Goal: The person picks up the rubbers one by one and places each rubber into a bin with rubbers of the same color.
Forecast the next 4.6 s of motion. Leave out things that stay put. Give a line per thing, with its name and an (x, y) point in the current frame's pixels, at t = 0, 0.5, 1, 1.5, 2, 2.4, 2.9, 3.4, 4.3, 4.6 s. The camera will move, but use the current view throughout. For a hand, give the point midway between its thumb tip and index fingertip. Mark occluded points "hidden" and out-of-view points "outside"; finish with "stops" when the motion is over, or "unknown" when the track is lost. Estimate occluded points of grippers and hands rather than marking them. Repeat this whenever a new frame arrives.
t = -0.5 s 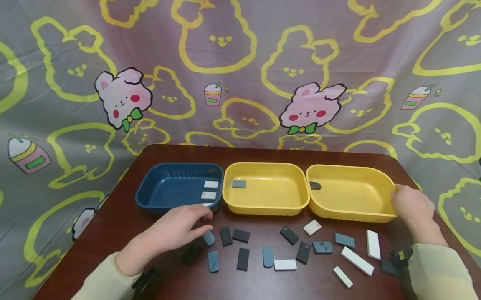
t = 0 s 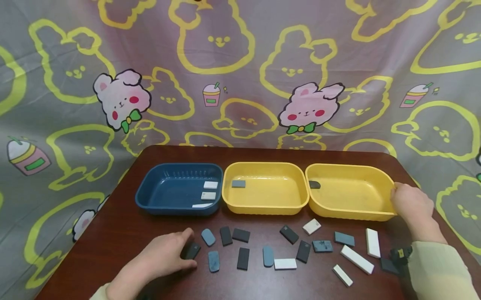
black rectangular rubber: (192, 252) (193, 251) (192, 250) (210, 226) (273, 186) (308, 182) (330, 183) (325, 192) (322, 197) (318, 196)
left hand: (195, 254) (194, 255) (194, 253) (213, 231) (274, 189) (304, 182) (323, 183) (323, 192) (321, 195) (321, 186)

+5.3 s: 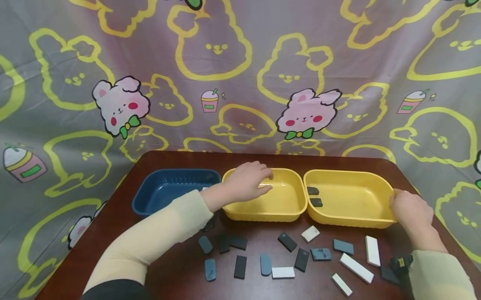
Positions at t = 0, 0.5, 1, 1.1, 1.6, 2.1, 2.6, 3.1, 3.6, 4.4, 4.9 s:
black rectangular rubber: (238, 242) (238, 242) (238, 242) (243, 245) (243, 245) (242, 244) (252, 240) (282, 216) (320, 198) (330, 208) (325, 211)
left hand: (272, 185) (245, 212) (246, 245) (245, 246) (242, 245) (242, 243) (253, 242) (284, 218) (318, 200) (328, 209) (324, 210)

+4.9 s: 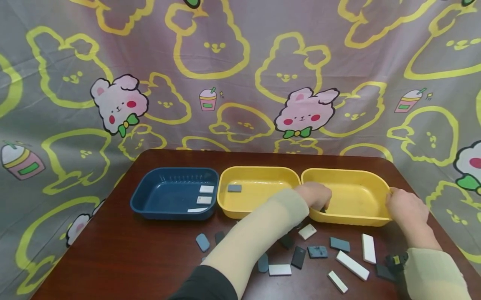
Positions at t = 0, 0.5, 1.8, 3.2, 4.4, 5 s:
blue rounded rubber: (202, 242) (202, 242) (202, 242) (204, 243) (216, 216) (233, 191)
left hand: (321, 208) (319, 206) (298, 198) (207, 242) (218, 221) (234, 197)
right hand: (393, 197) (393, 198) (393, 196) (393, 196) (392, 195) (316, 188)

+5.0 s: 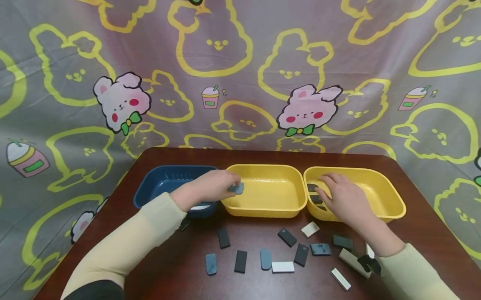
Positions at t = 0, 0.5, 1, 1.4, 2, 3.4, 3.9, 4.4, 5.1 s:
blue smudged rounded rubber: (211, 264) (211, 264) (211, 264) (211, 264) (211, 264) (210, 266) (211, 265) (221, 218) (238, 195)
left hand: (236, 194) (237, 196) (237, 196) (237, 196) (222, 196) (211, 266) (212, 267) (223, 222) (237, 200)
right hand: (319, 186) (290, 211) (292, 215) stops

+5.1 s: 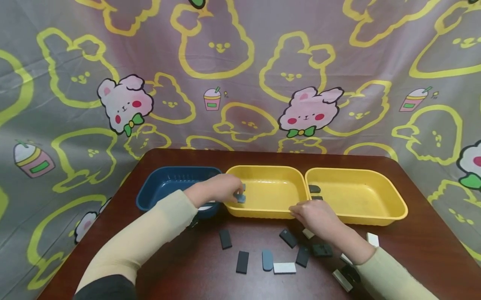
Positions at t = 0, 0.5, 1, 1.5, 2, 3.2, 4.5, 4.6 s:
blue smudged rounded rubber: (240, 196) (239, 203) (241, 204) (240, 205) stops
black rectangular rubber: (225, 239) (225, 239) (225, 239) (225, 239) (225, 239) (228, 240) (244, 217) (253, 211)
left hand: (239, 201) (235, 204) (237, 203) (237, 203) (227, 214) (230, 237) (245, 221) (254, 215)
right hand: (292, 217) (292, 216) (292, 216) (292, 217) (293, 218) (291, 216) (353, 188) (381, 188)

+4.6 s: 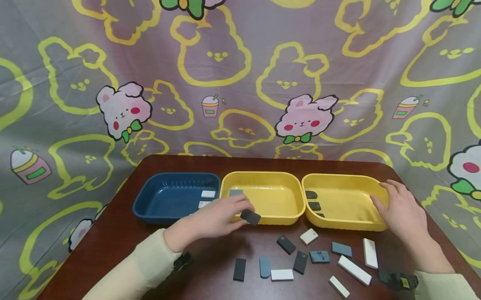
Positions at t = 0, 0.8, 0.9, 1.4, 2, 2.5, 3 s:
black rectangular rubber: (250, 217) (301, 191) (308, 188) (331, 192) (329, 195) stops
left hand: (251, 221) (299, 193) (306, 190) (328, 191) stops
right hand: (376, 193) (398, 211) stops

